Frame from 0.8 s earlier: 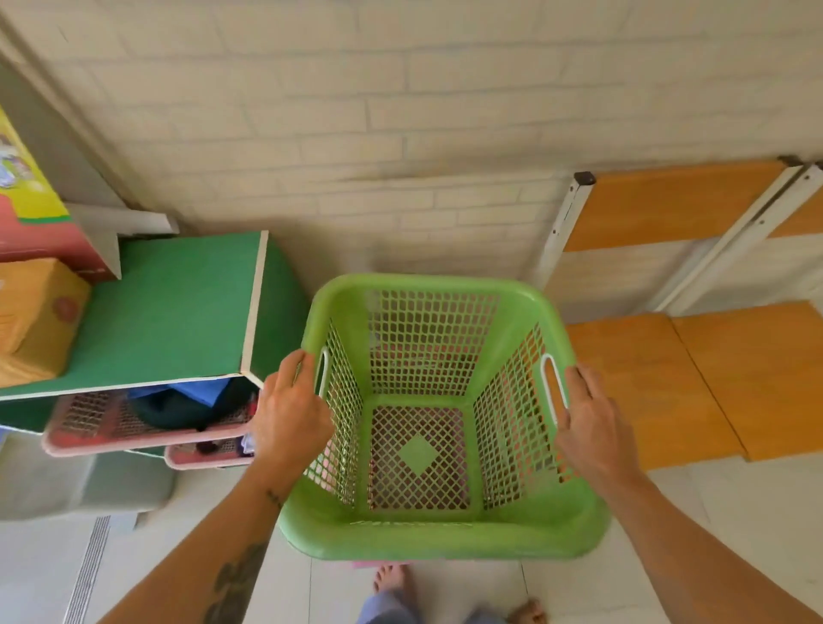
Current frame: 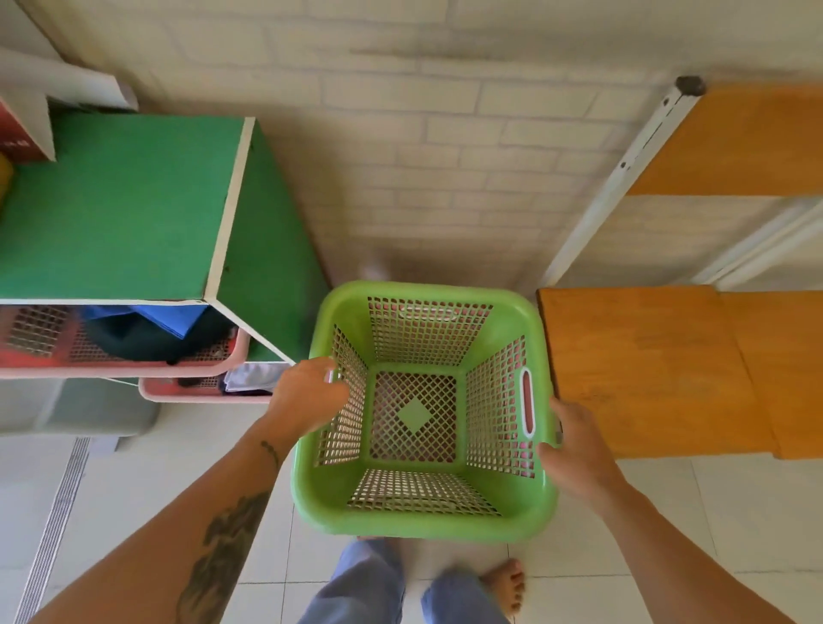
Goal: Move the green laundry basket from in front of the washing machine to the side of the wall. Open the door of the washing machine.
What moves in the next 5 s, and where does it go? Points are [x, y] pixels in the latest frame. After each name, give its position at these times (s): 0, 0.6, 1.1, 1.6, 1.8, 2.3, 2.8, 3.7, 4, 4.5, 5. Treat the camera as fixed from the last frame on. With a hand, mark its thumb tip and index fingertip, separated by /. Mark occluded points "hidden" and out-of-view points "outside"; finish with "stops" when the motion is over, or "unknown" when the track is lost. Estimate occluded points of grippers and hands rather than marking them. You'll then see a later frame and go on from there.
green plastic laundry basket: [422, 412] [617, 516] hidden hidden hidden hidden hidden hidden hidden hidden hidden
left hand: [337, 391]/[339, 364] outside outside outside unknown
right hand: [539, 446]/[544, 398] outside unknown

